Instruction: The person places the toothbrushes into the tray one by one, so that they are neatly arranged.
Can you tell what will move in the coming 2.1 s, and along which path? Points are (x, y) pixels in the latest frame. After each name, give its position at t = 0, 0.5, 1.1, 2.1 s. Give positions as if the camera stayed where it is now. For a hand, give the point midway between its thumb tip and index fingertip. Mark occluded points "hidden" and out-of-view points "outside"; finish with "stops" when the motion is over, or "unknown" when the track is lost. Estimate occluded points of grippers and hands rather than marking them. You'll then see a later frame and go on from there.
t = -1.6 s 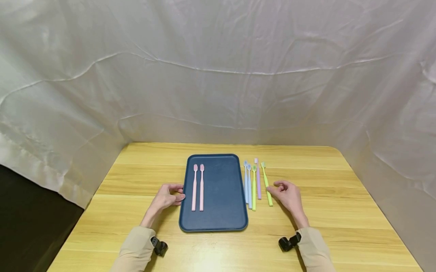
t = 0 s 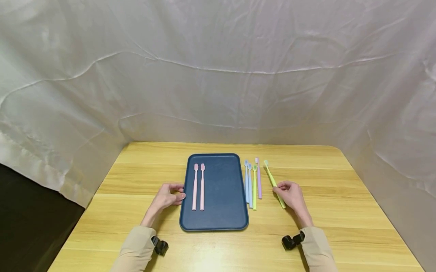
lime green toothbrush: (275, 185) (274, 184) (263, 180) hidden
right hand: (277, 188) (275, 186) (265, 183) unknown

